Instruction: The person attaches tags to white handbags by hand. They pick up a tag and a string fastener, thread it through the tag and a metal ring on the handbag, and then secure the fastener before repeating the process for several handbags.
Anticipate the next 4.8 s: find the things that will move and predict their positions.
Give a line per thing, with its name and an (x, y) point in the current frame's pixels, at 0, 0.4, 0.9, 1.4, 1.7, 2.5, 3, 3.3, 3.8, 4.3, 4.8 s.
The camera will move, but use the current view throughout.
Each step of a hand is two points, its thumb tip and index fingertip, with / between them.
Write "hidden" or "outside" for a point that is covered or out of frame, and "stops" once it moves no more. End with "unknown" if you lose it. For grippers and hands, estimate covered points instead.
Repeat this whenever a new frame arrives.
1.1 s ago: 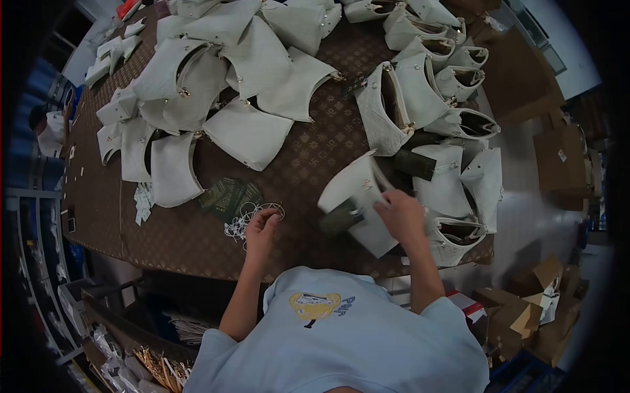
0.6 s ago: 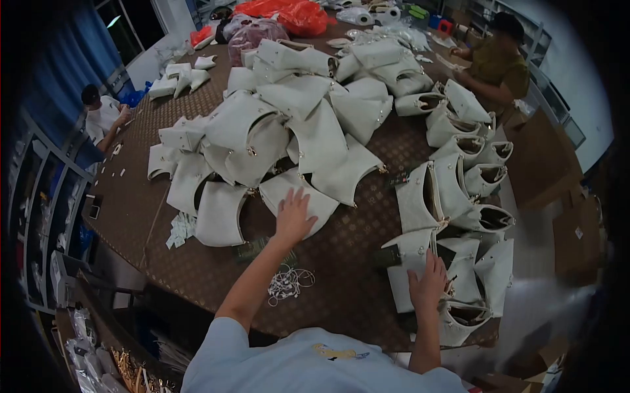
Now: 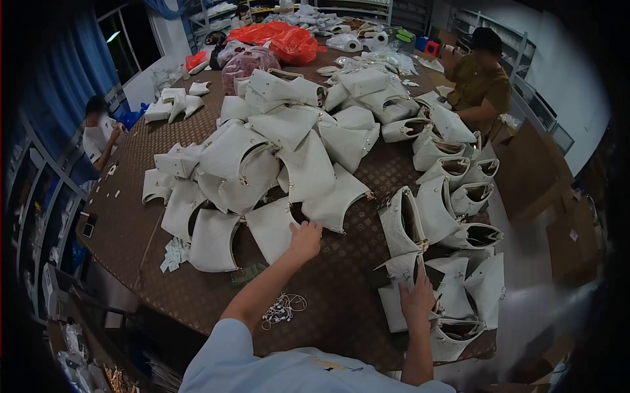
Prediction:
white handbag with gold hardware: (276, 229) (326, 267) (326, 286) (328, 290) (336, 288) stops
stack of dark green tags: (248, 274) (248, 274) (248, 274) (260, 278) (264, 278) (268, 285) (266, 288) (238, 276) (214, 293) (207, 288) (202, 285)
left hand: (314, 245)/(316, 231) (293, 276)/(298, 269) (271, 275)/(272, 264) (255, 299)/(243, 284) (250, 284)/(244, 265) (285, 292)/(267, 263) (294, 294)/(282, 275) (233, 260)/(227, 261) (182, 284)/(189, 289) (216, 300)/(224, 278) (221, 290)/(223, 279)
right hand: (402, 287)/(420, 267) (348, 288)/(355, 256) (343, 299)/(339, 271) (327, 313)/(325, 291) (329, 323)/(327, 307) (324, 327)/(321, 313) (327, 330)/(325, 317) (327, 336)/(326, 323) (273, 329)/(270, 318) (267, 322)/(266, 311) (268, 319)/(267, 309)

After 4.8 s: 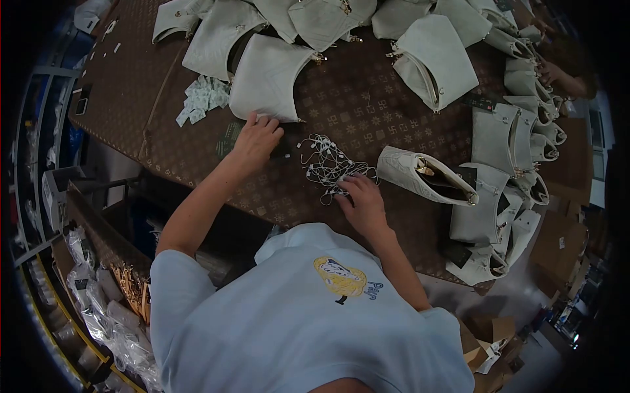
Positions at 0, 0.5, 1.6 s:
single dark green tag: hidden (237, 160) (321, 231)
white string fastener: hidden (279, 157) (338, 188)
left hand: (271, 148)/(277, 134) (238, 141)/(233, 134) (340, 207)/(342, 215)
right hand: (340, 197)/(341, 184) (286, 158)/(290, 149) (341, 189)/(332, 186)

